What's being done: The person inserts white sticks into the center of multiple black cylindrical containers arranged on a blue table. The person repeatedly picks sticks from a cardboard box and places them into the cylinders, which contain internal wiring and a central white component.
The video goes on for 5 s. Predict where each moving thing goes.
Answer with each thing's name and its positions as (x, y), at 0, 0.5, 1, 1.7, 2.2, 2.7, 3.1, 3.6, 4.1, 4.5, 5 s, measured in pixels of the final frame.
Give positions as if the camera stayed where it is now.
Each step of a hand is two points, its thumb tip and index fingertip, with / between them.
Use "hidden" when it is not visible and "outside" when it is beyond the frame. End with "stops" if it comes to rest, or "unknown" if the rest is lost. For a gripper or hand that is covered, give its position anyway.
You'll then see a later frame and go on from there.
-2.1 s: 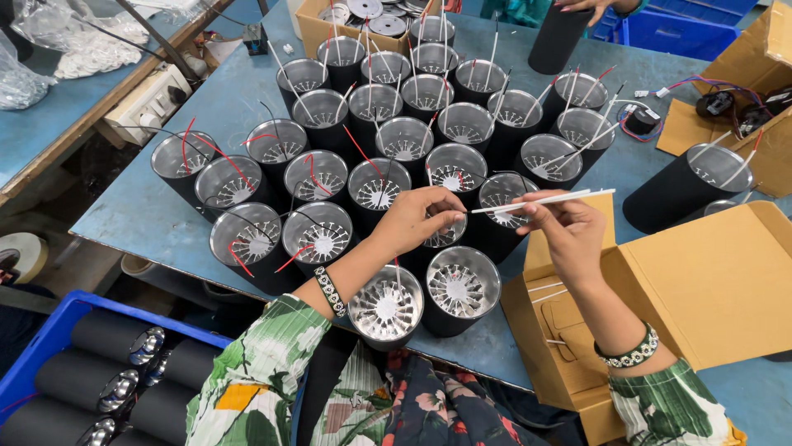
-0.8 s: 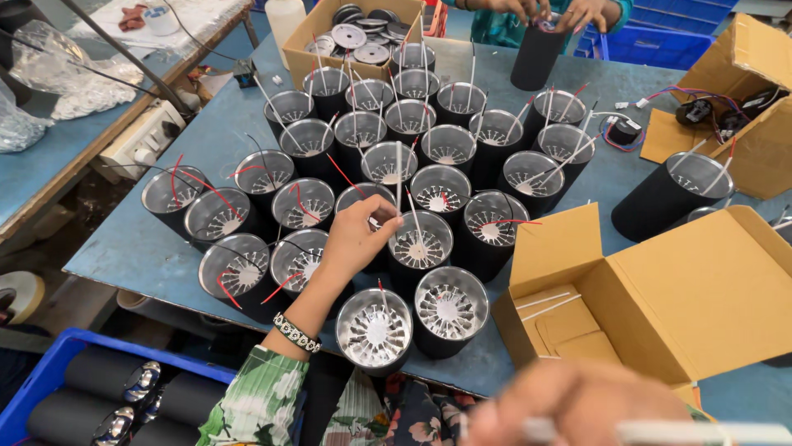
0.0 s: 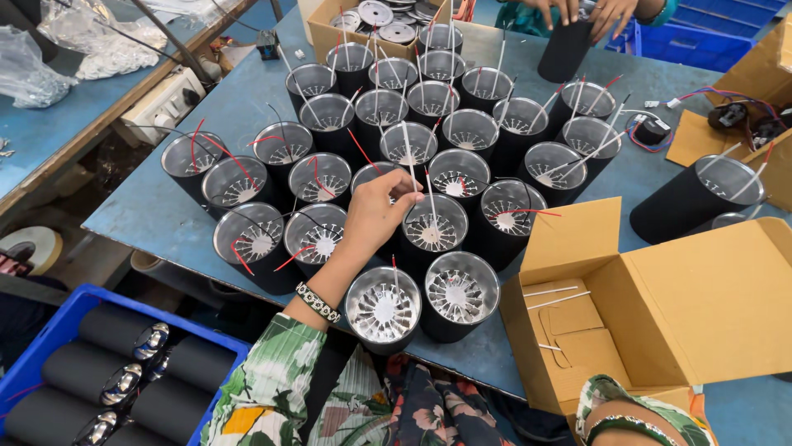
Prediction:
white sleeve stick: (408, 157) (401, 171) (433, 182) (413, 138) (391, 147) (403, 164) (435, 162) (443, 179) (433, 180) (433, 183) (432, 188)
white sleeve stick: (662, 391) (634, 370) (615, 332) (498, 216) (457, 202) (453, 201) (451, 203) (482, 193) (491, 172) (579, 149) (597, 159)
left hand: (419, 195)/(416, 187) (429, 193)/(426, 187) (442, 194)/(437, 188) (439, 177)/(442, 177) (423, 177)/(427, 174) (429, 184)/(430, 180) (436, 190)/(430, 181) (430, 198)/(426, 197) (437, 198)/(438, 194) (438, 206)/(435, 198) (434, 213)/(440, 202)
right hand: (656, 425)/(587, 394) (650, 383)/(581, 338) (600, 316)/(559, 288) (470, 195)/(469, 192) (434, 216)/(448, 198) (433, 205)/(443, 191) (431, 208)/(438, 190) (449, 189)/(444, 176) (484, 160)/(472, 145) (560, 154)/(542, 148) (579, 163)/(556, 166)

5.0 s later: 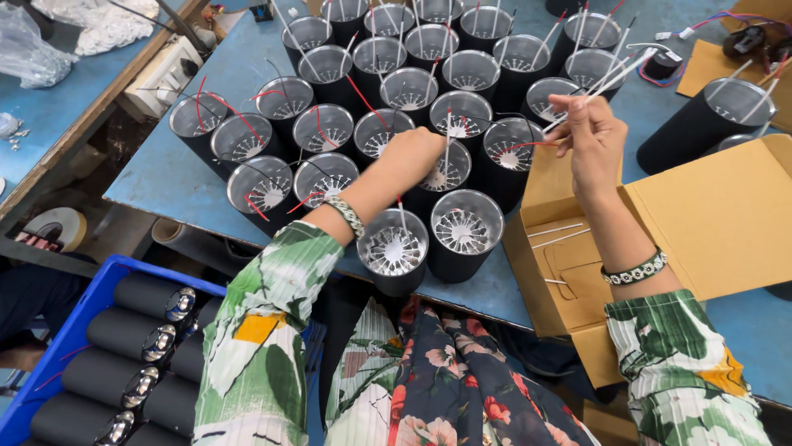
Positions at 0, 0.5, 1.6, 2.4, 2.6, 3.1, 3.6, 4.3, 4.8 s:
white sleeve stick: (599, 92) (603, 115) (548, 48) (535, 55) (536, 55) (525, 46) (465, 66) (464, 103) hidden
left hand: (431, 167)/(436, 155) (456, 105)/(459, 95) (454, 97)/(458, 93) (453, 98)/(458, 94) (453, 98)/(458, 92) (454, 97)/(458, 92) (435, 79)/(445, 67) (454, 102)/(461, 80) (468, 113)/(458, 103)
right hand: (579, 98)/(555, 105) (574, 103)/(570, 94) (515, 56)/(509, 58) (510, 58)/(502, 63) (512, 58)/(503, 65) (493, 59)/(488, 60) (445, 93)/(453, 90) (499, 102)/(498, 81) (587, 243)/(587, 235)

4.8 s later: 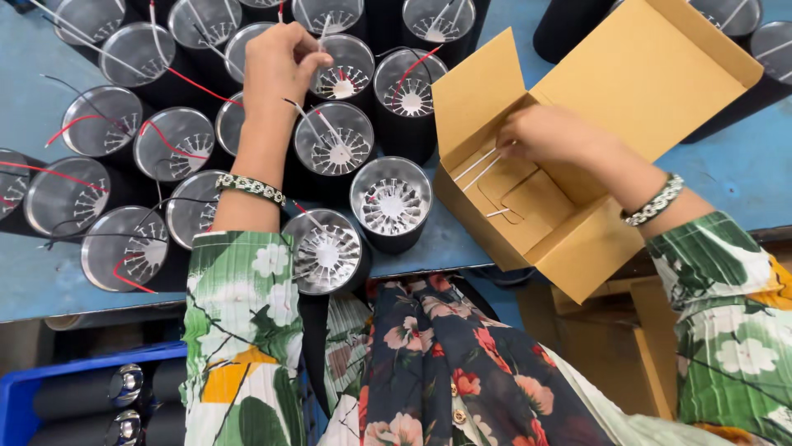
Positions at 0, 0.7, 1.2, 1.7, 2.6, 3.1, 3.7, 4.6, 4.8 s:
white sleeve stick: (485, 168) (490, 101) outside outside outside (362, 2) outside (366, 37) (369, 47)
left hand: (332, 59)/(315, 52) (319, 70)/(310, 64) (343, 50)/(324, 38) (349, 53)/(345, 43) (354, 58)/(350, 48) (341, 64)/(343, 30) (353, 60)/(346, 24) (352, 84)/(354, 76) (349, 85)/(353, 79)
right hand: (504, 155)/(502, 147) (514, 109)/(506, 97) (410, 16)/(405, 12) outside outside (349, 30)/(355, 23) (347, 33)/(350, 27) (487, 97)/(492, 89) (490, 150)/(489, 143)

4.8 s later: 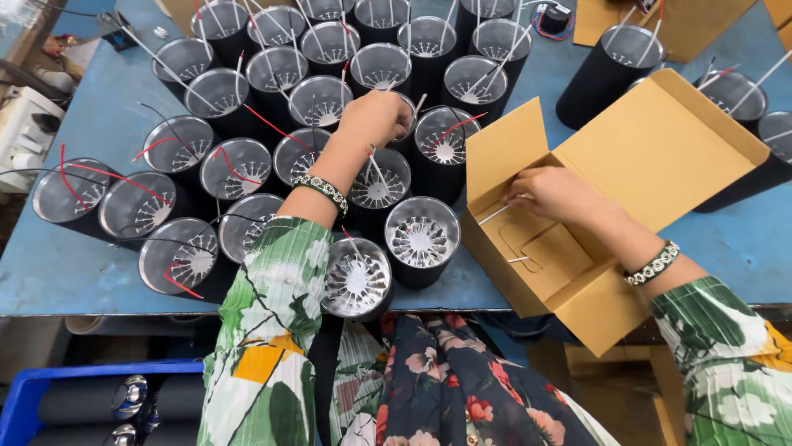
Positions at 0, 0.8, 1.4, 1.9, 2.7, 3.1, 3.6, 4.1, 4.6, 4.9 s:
white sleeve stick: (500, 211) (489, 212) (489, 212) (488, 214) (537, 170) (529, 47) (524, 60) stops
left hand: (397, 134)/(401, 130) (397, 99)/(403, 77) (407, 110)/(386, 98) (400, 106)/(394, 96) (453, 130)/(457, 119) (446, 127)/(448, 119) stops
right hand: (515, 203)/(514, 197) (510, 206)/(499, 201) (510, 205)/(500, 203) (511, 207)/(498, 202) (544, 184)/(542, 177) (503, 73)/(502, 58) (500, 82)/(494, 83) stops

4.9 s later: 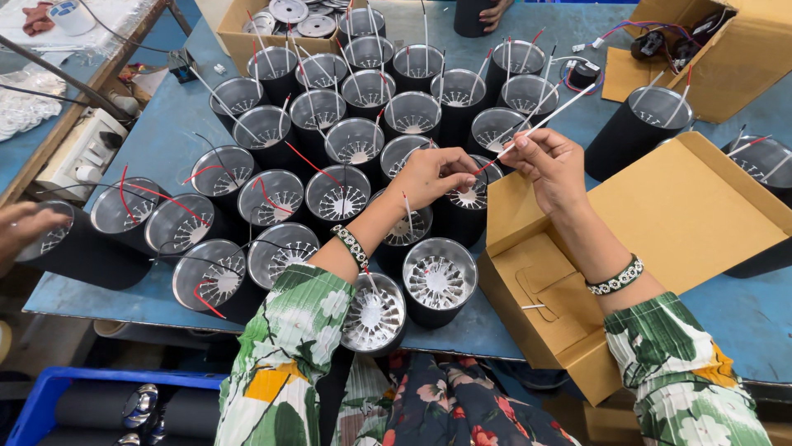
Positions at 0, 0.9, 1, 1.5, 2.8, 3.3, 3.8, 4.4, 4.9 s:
white sleeve stick: (546, 120) (547, 120) (546, 120) (546, 122) (516, 145) (506, 153) (492, 154) (478, 145) (465, 144)
left hand: (471, 180)/(474, 173) (472, 180)/(475, 173) (472, 180)/(475, 173) (472, 179)/(475, 174) (469, 179)/(470, 167) (464, 180)/(462, 170) (483, 178)/(489, 148) (470, 163)/(475, 139) (462, 157)/(462, 149)
right hand: (523, 139)/(518, 138) (523, 139)/(518, 139) (523, 139)/(518, 140) (523, 140)/(521, 144) (492, 164)/(493, 159) (477, 169)/(481, 164) (476, 174)/(479, 166) (499, 174)/(502, 157) (559, 230)/(562, 226)

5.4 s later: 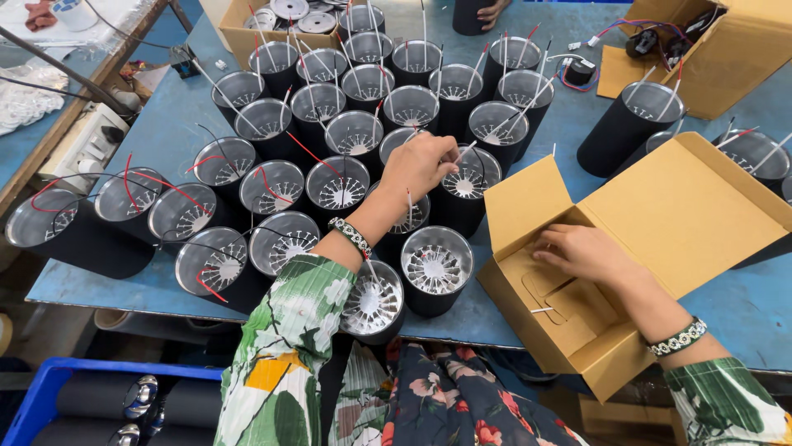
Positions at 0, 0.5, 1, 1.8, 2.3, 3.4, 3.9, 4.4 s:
white sleeve stick: (541, 310) (541, 310) (541, 310) (558, 232) (551, 273) (556, 252) (582, 114) (577, 130)
left hand: (459, 168)/(453, 159) (451, 175)/(443, 169) (504, 170)/(485, 158) (459, 151)/(455, 129) (478, 152)/(480, 141) (511, 169)/(513, 159) (511, 177)/(510, 174) (511, 176)/(514, 173)
right hand: (537, 255)/(540, 248) (536, 256)/(540, 249) (548, 317)/(550, 297) (552, 241)/(554, 234) (545, 268)/(537, 264) (548, 262)/(535, 262) (565, 122)/(552, 131) (556, 139)/(543, 142)

